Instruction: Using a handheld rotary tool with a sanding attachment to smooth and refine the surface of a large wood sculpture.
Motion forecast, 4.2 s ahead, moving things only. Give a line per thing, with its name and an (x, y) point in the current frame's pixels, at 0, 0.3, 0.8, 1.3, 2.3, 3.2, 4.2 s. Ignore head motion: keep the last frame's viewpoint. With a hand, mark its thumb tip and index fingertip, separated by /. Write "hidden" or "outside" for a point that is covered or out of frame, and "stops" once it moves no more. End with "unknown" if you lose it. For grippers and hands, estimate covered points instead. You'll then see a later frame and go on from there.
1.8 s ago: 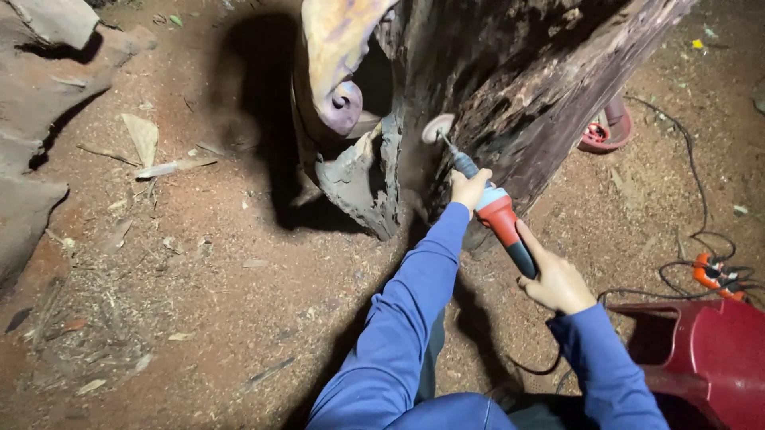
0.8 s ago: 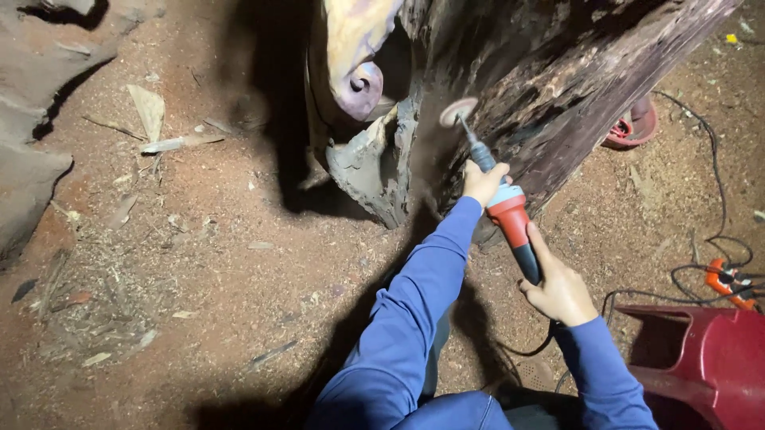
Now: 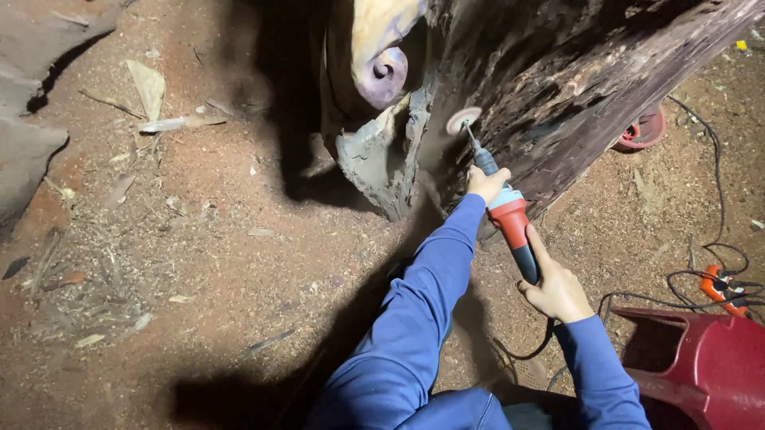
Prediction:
red and black rotary sanding tool: (507, 211) (507, 210) (514, 215) (534, 215) (565, 196) (576, 199) (578, 206)
left hand: (519, 177)/(484, 169) (515, 176)/(483, 169) (518, 181)/(490, 176) (538, 175)/(507, 168) (563, 147)/(542, 144) (575, 150)/(555, 144) (578, 156)/(558, 146)
right hand: (520, 285)/(529, 228) (519, 284)/(529, 226) (526, 291)/(538, 235) (544, 292)/(562, 233) (581, 281)/(596, 219) (588, 294)/(607, 229) (585, 295)/(605, 234)

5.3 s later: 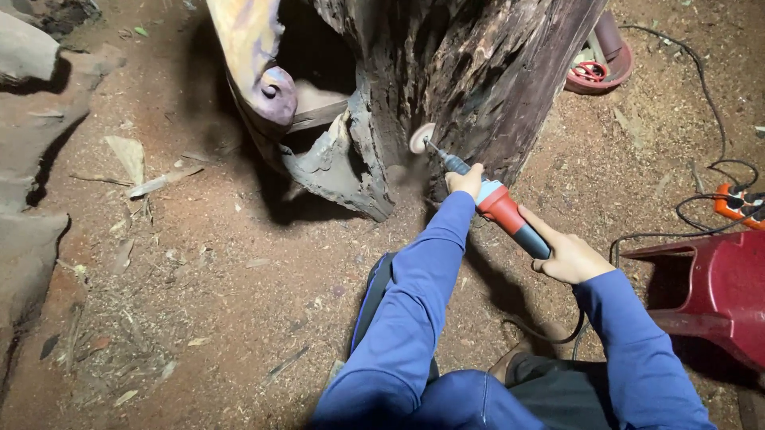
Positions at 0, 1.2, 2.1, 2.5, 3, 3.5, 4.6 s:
red and black rotary sanding tool: (495, 201) (474, 192) (473, 176) (459, 160) (456, 157) (449, 176) (451, 196)
left hand: (485, 168)/(457, 175) (471, 162)/(445, 169) (467, 141)/(436, 149) (452, 124)/(425, 132) (444, 123)/(435, 130) (444, 144)/(424, 155) (451, 169)/(435, 177)
right hand: (535, 269)/(524, 213) (504, 253)/(495, 201) (508, 239)/(498, 183) (499, 225)/(488, 171) (494, 222)/(482, 172) (486, 230)/(472, 183) (475, 253)/(467, 204)

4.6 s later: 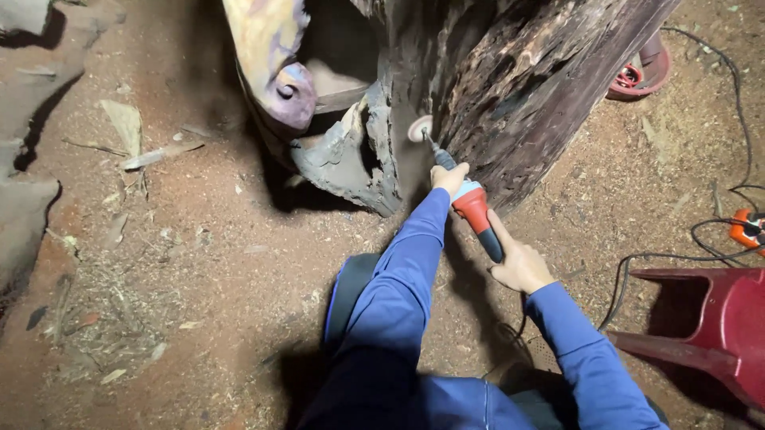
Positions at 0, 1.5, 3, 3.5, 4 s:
red and black rotary sanding tool: (470, 201) (484, 224) (540, 216) (512, 229) (509, 240)
left hand: (472, 170)/(453, 174) (490, 191)/(465, 190) (528, 176)/(512, 176) (509, 192)/(486, 194) (506, 206)/(483, 207)
right hand: (492, 269)/(489, 214) (503, 292)/(504, 240) (574, 294)/(571, 235) (549, 292)/(542, 240) (545, 305)/(535, 254)

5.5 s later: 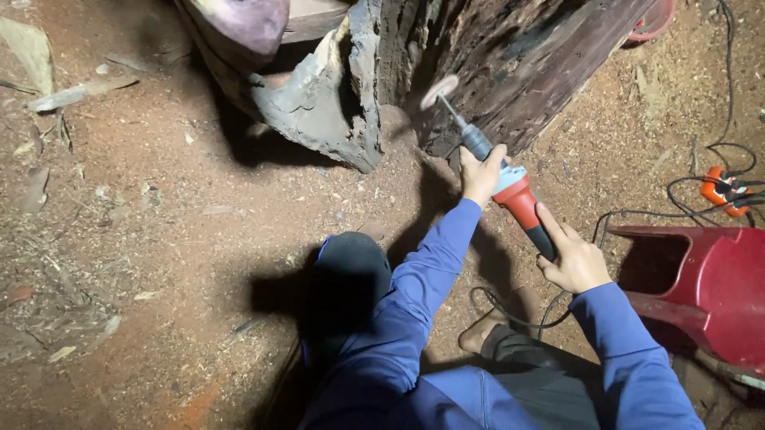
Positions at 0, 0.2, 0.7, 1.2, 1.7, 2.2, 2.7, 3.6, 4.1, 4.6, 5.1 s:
red and black rotary sanding tool: (514, 191) (502, 196) (497, 193) (551, 180) (580, 172) (605, 157) (544, 159) (492, 157) (492, 139) (477, 121) (478, 118)
left hand: (506, 150)/(492, 150) (497, 160)/(472, 162) (488, 156)/(476, 155) (546, 128)/(524, 123) (587, 114)/(557, 101) (622, 89)/(590, 73) (537, 110)/(515, 107) (502, 114)/(455, 114) (497, 105)/(460, 110) (481, 77)/(436, 87) (488, 73)/(445, 78)
right hand: (541, 262)/(542, 208) (534, 265)/(530, 211) (532, 264)/(528, 211) (574, 264)/(584, 201) (590, 264)/(613, 201) (606, 256)/(641, 188) (585, 260)/(590, 183) (511, 239)/(517, 173) (520, 218)/(516, 156) (506, 200)/(501, 137) (500, 202)/(505, 136)

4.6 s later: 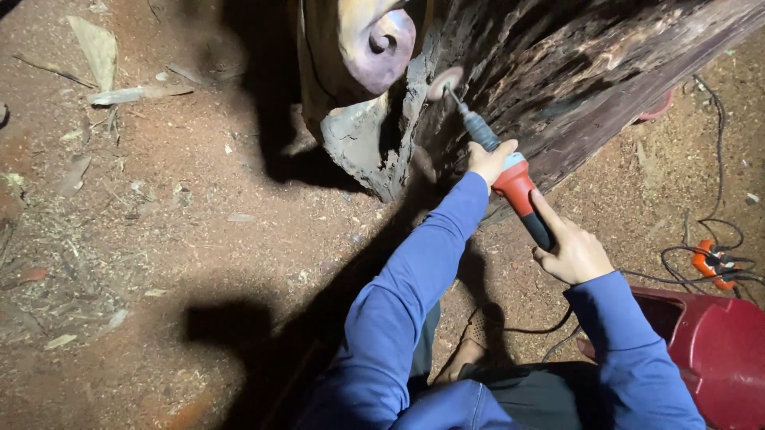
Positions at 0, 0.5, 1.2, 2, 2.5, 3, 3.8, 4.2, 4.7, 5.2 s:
red and black rotary sanding tool: (513, 178) (516, 176) (440, 200) (422, 189) (416, 185) (410, 176) (415, 188) (396, 183) (401, 202) (413, 213)
left hand: (521, 140)/(474, 142) (531, 139)/(485, 136) (459, 179)/(426, 163) (434, 162)/(416, 151) (431, 165)/(407, 161) (423, 154)/(403, 154) (425, 165)/(409, 161) (419, 164)/(406, 160) (410, 183)/(393, 178) (430, 193)/(409, 187)
right hand: (536, 254)/(536, 195) (530, 254)/(539, 195) (430, 272)/(457, 217) (421, 258)/(450, 208) (413, 248)/(440, 204) (409, 244)/(433, 197) (411, 264)/(442, 208) unknown

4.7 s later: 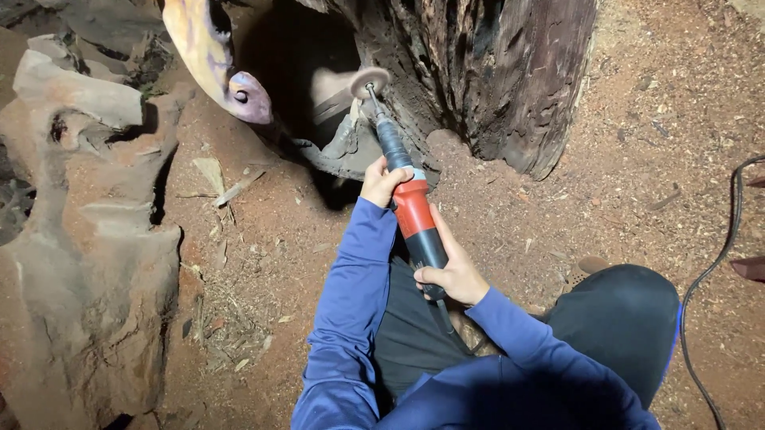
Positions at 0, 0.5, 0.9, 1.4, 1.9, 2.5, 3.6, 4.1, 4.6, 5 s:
red and black rotary sanding tool: (410, 196) (430, 200) (427, 195) (407, 211) (415, 215) (408, 220) (425, 230) (438, 228) (447, 220) (439, 212)
left hand: (421, 176)/(414, 178) (448, 175)/(436, 177) (444, 170)/(431, 170) (422, 187)/(413, 185) (428, 196)/(415, 189) (416, 196)/(405, 185) (439, 212)/(428, 208) (444, 211)/(430, 208) (454, 199)/(440, 199) (449, 191)/(436, 190)
right hand: (422, 267)/(438, 205) (433, 262)/(451, 205) (428, 260)/(448, 200) (393, 277)/(425, 217) (409, 284)/(436, 221) (403, 294)/(427, 227) (424, 285)/(446, 235) (427, 286)/(447, 237) (437, 268)/(456, 222) (439, 266)/(458, 215)

